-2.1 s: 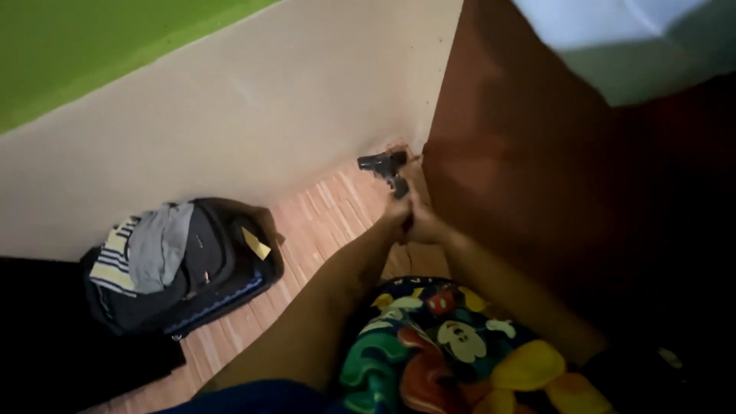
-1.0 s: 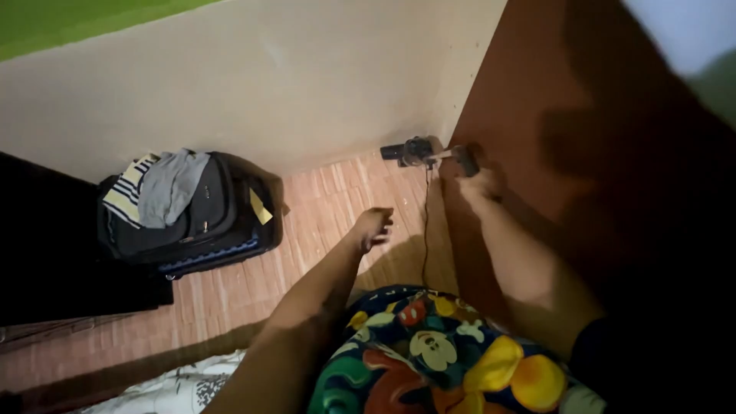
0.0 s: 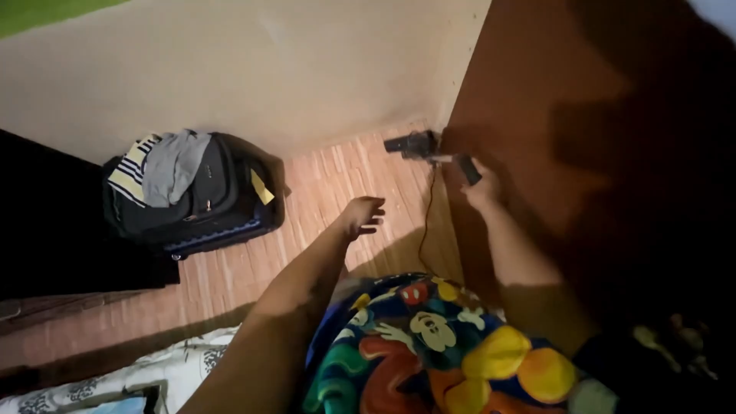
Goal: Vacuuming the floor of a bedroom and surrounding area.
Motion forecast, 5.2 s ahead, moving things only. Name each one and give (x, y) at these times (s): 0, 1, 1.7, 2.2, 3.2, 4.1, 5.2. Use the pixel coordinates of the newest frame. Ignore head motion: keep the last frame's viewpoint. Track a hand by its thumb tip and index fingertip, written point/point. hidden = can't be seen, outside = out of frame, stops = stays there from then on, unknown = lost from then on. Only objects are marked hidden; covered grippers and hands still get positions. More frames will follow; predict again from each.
black stick vacuum cleaner: (430, 151) (423, 147) (424, 146) (419, 137) (419, 149) (429, 143) (366, 267)
left hand: (382, 198)/(385, 200) (364, 200)/(366, 202) (380, 189)/(384, 190) (437, 153)/(449, 140) (429, 186)/(432, 202) (405, 199)/(407, 208) (342, 311)/(330, 327)
right hand: (461, 187)/(474, 157) (460, 160)/(466, 134) (451, 168)/(464, 138) (442, 176)/(449, 148) (425, 203)/(427, 200) (478, 201)/(483, 182) (390, 294)/(400, 276)

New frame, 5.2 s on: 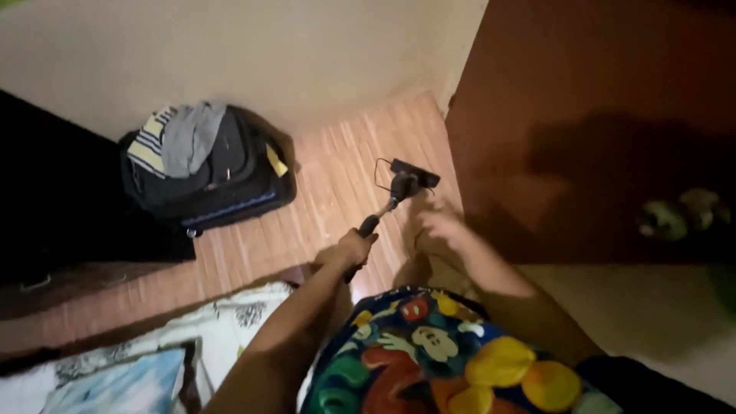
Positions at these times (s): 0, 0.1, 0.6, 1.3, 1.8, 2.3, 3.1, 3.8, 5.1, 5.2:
black stick vacuum cleaner: (398, 193) (387, 211) (385, 205) (384, 284) (423, 239) (442, 296) (399, 343) (378, 374) (411, 328) (411, 325)
brown wooden door: (587, 138) (587, 138) (587, 138) (587, 138) (587, 138) (587, 138) (563, 154) (524, 179) (379, 141) (379, 141)
left hand: (377, 233)/(366, 250) (367, 250)/(353, 265) (371, 267)/(362, 261) (338, 340)/(330, 336) (413, 296)/(409, 299) (397, 345)/(390, 342) (353, 393)/(335, 397) (363, 406)/(357, 381) (386, 383)/(378, 370) (387, 373)/(375, 365)
right hand: (420, 217)/(427, 203) (430, 216)/(437, 203) (394, 262)/(394, 248) (439, 289)/(441, 279) (482, 294)/(495, 272) (537, 282)/(595, 265) (566, 271)/(617, 251) (497, 282)/(547, 260) (463, 337)/(459, 316) (466, 334)/(463, 312)

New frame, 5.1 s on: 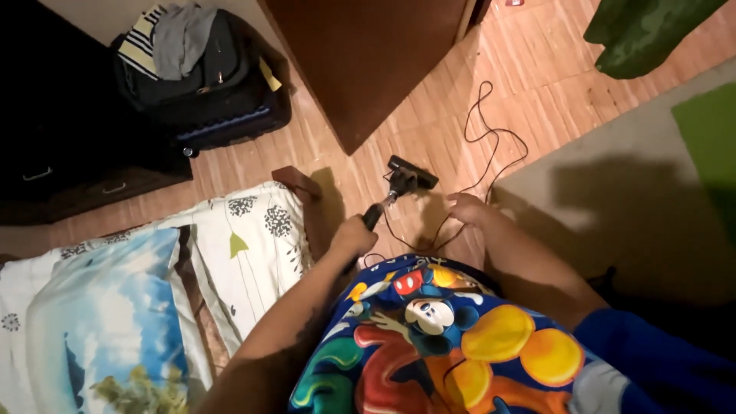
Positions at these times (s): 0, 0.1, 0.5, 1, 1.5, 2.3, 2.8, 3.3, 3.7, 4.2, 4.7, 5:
black stick vacuum cleaner: (397, 187) (397, 185) (380, 177) (364, 131) (378, 148) (384, 182) (410, 155) (424, 102) (442, 59) (429, 28) (443, 8) outside
black power cord: (485, 167) (485, 167) (485, 167) (489, 140) (465, 156) (500, 154) (524, 121) (524, 106) (511, 61) (501, 28) (503, 18) (510, 49)
left hand: (370, 235)/(363, 229) (372, 227)/(361, 224) (350, 206)/(339, 193) (291, 204)/(276, 180) (264, 196)/(253, 157) (349, 245)/(337, 237) (380, 206)/(369, 203) (372, 150)/(369, 141) (396, 108)/(395, 99) (401, 81)/(396, 81) (463, 31)/(458, 47) (480, 10)/(479, 23)
right hand: (449, 214)/(446, 198) (452, 214)/(451, 198) (444, 200)/(438, 190) (382, 141)/(356, 118) (460, 145)/(462, 145) (484, 178)/(494, 179) (545, 129)/(551, 132) (552, 148)/(553, 141) (537, 120)/(543, 118) (523, 80)/(524, 82) (512, 82)/(518, 84) (515, 121)/(522, 124)

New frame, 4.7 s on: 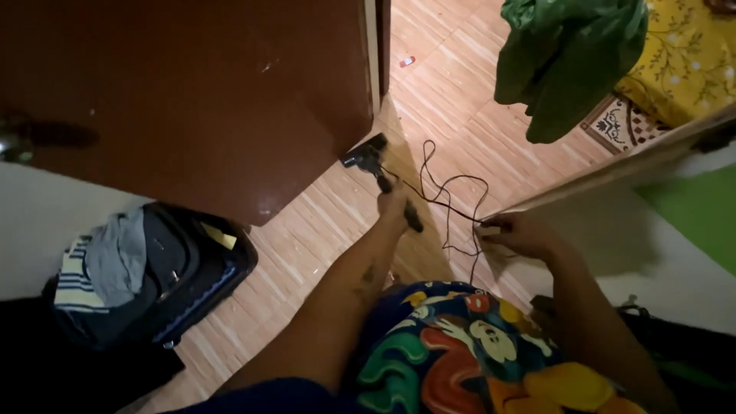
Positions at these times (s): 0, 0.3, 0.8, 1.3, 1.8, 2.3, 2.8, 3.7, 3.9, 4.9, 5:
black stick vacuum cleaner: (371, 164) (383, 157) (372, 184) (369, 193) (414, 127) (459, 112) (433, 108) (401, 67) (402, 54) outside outside
black power cord: (450, 205) (459, 211) (460, 206) (453, 219) (457, 198) (490, 200) (471, 183) (489, 123) (489, 118) (463, 129) (463, 129)
knotted green satin curtain: (568, 63) (568, 63) (568, 63) (568, 63) (568, 63) (568, 63) (568, 63) (608, 36) (639, 21) (612, 81) (611, 89)
left hand: (400, 178)/(403, 191) (409, 160)/(413, 169) (354, 243)/(352, 236) (323, 227)/(329, 218) (368, 156)/(376, 144) (421, 141)/(426, 136) (377, 131)/(381, 120) (372, 106)/(366, 91) (382, 95)/(373, 85) (374, 31)/(374, 18) (366, 26)/(371, 11)
right hand: (481, 238)/(483, 225) (496, 254)/(500, 245) (527, 224)/(530, 232) (512, 217)/(508, 216) (501, 186)/(504, 188) (513, 182)/(513, 187) (495, 152)/(489, 155) outside/(513, 32) outside/(533, 6) outside outside

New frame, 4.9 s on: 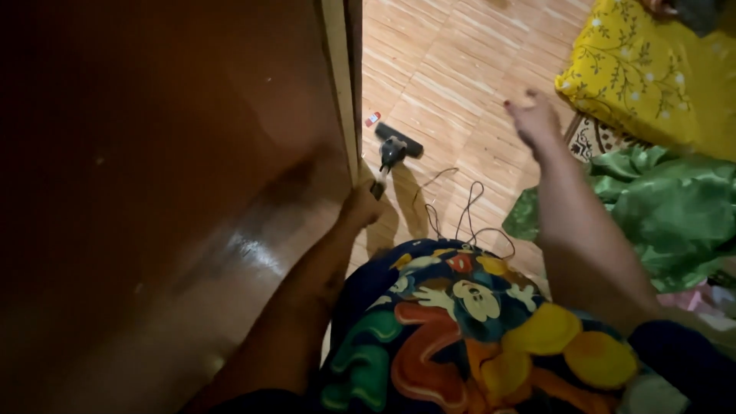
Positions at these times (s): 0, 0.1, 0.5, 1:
black stick vacuum cleaner: (391, 156) (391, 160) (424, 162) (459, 127)
knotted green satin curtain: (644, 213) (643, 219) (695, 222) outside
left hand: (381, 205)/(375, 185) (372, 206)/(371, 181) (392, 205)/(397, 180) (424, 169)/(426, 146)
right hand: (502, 106)/(526, 93) (524, 107)/(549, 95) (614, 127)/(638, 126) outside

